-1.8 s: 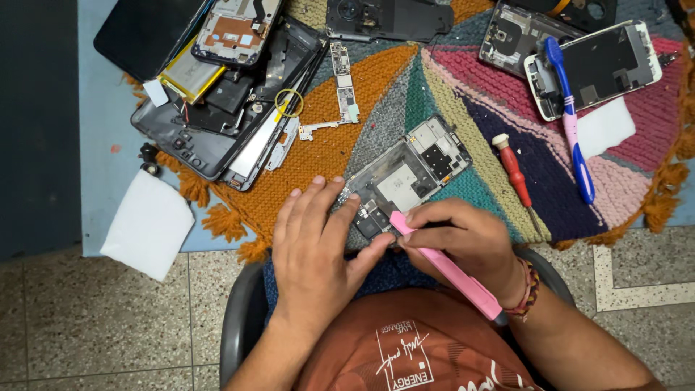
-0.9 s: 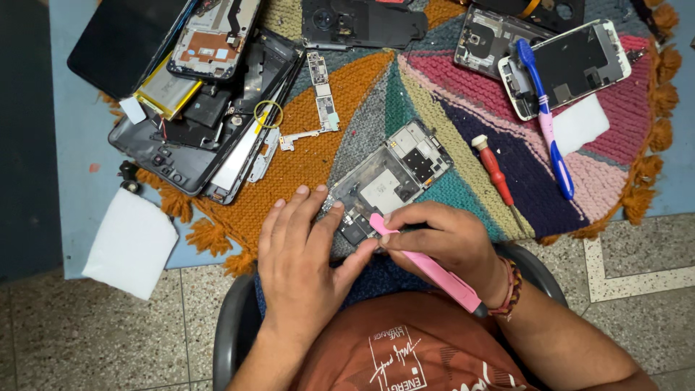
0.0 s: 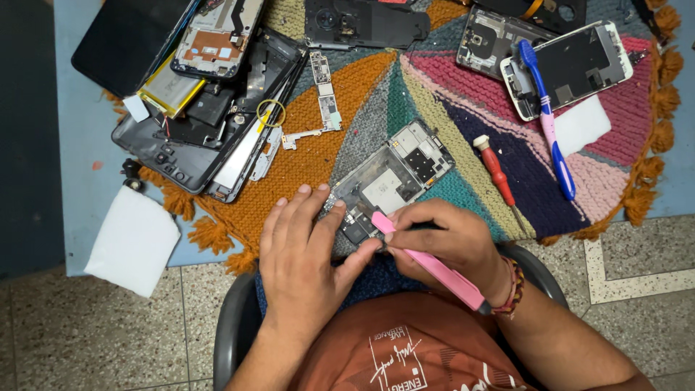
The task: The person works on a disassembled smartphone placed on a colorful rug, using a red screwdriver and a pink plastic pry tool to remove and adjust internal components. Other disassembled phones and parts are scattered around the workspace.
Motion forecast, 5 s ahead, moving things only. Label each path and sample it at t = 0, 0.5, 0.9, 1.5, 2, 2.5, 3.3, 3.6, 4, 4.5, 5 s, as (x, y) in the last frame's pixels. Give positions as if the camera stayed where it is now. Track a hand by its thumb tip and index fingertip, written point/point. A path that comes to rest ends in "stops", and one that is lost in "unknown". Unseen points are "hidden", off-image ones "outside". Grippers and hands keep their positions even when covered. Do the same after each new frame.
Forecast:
pink utility knife: (430, 262) (425, 257) (425, 258) (425, 263) (433, 258) (430, 252) stops
right hand: (390, 251)/(391, 240) (391, 249)/(390, 234) (389, 248)/(390, 235) (388, 250)/(390, 240) (401, 241)/(398, 229) (398, 237)/(397, 225) (402, 239)/(403, 224) (402, 236)/(402, 222) (397, 233)/(396, 218) (402, 238)/(402, 224) (397, 233)/(397, 219)

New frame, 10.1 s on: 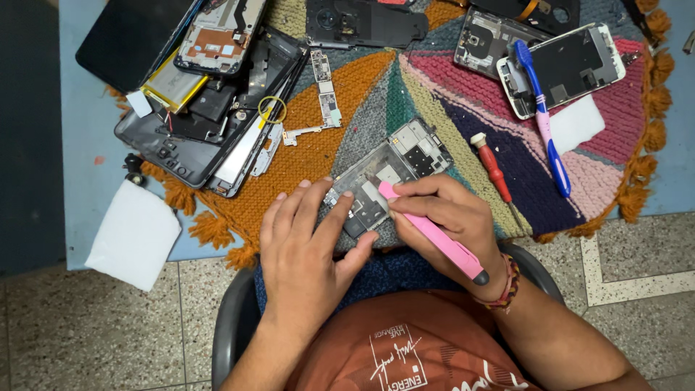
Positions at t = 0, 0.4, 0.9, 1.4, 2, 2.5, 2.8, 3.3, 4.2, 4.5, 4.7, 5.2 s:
pink utility knife: (432, 232) (444, 237) (438, 242) (432, 234) (438, 237) (433, 232) (442, 239) (451, 235) (451, 234) (442, 231) (447, 234) (441, 236)

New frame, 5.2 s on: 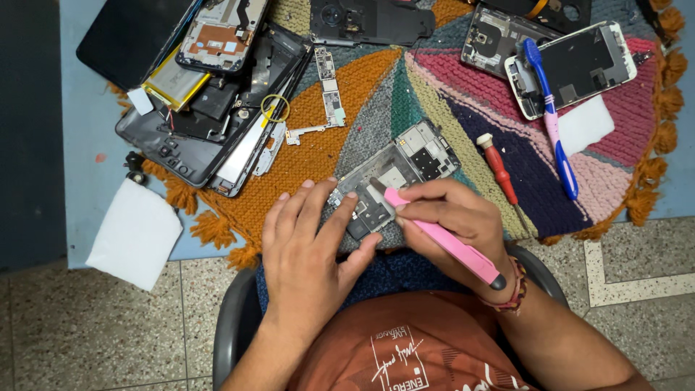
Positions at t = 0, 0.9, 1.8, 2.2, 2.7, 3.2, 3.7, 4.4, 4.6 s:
pink utility knife: (443, 237) (432, 237) (437, 237) (443, 242) (434, 236) (484, 274) (522, 287) (586, 309) (540, 279)
gray phone midframe with white label: (391, 180) (389, 180) (388, 181) (390, 178) (388, 180) (394, 187) (393, 192) stops
right hand: (401, 224)/(400, 208) (395, 222)/(394, 207) (399, 217)/(399, 203) (401, 221)/(402, 207) (396, 219)/(395, 202) (444, 261)/(430, 236) (500, 256)/(485, 236) (576, 286)/(558, 284) (482, 242)/(487, 241)

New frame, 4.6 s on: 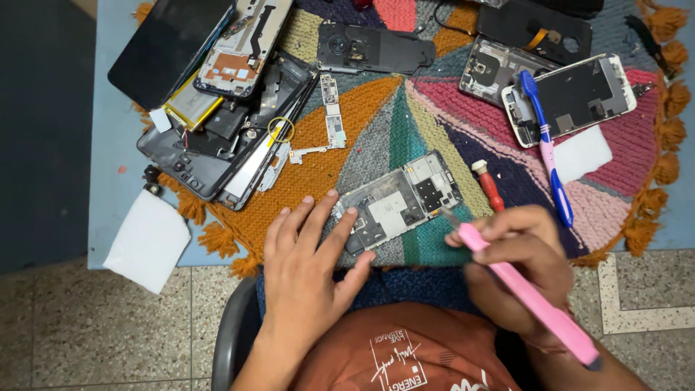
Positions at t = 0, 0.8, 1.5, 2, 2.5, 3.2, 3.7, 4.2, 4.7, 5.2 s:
pink utility knife: (528, 293) (499, 208) (493, 210) (490, 214) (507, 220) (501, 217) stops
left hand: (368, 255)/(352, 211) (428, 245)/(404, 170) (423, 240)/(406, 168) (429, 236)/(410, 166) (429, 231)/(409, 166) (426, 227)/(409, 164) (425, 228)/(409, 164) (422, 232)/(407, 169) (383, 254)/(365, 202) (368, 258)/(348, 207)
right hand: (473, 255)/(477, 254) (448, 188)/(460, 178) (440, 186)/(455, 181) (440, 190)/(455, 184) (454, 187)/(472, 184) (450, 189)/(464, 185) (446, 192)/(463, 186) (445, 193)/(461, 187) (444, 195)/(461, 189) (449, 197)/(467, 189)

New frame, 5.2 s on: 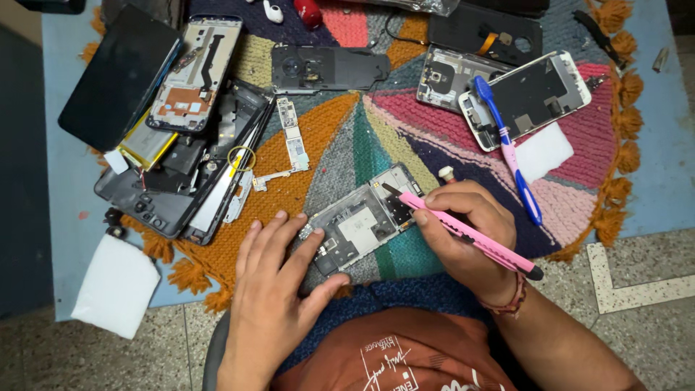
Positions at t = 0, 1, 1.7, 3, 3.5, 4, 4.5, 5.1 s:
pink utility knife: (468, 235) (540, 224) (537, 227) (538, 222) (543, 252) (526, 276) (519, 272) (513, 271)
gray phone midframe with white label: (359, 223) (369, 225) (369, 225) hidden (367, 225) (370, 222) (375, 222) (378, 226)
right hand: (417, 212)/(432, 203) (490, 197)/(509, 183) (496, 200)/(513, 185) (492, 206)/(501, 188) (485, 221)/(505, 216) (461, 245)/(471, 240) (455, 252)/(462, 244) (449, 264)/(453, 257)

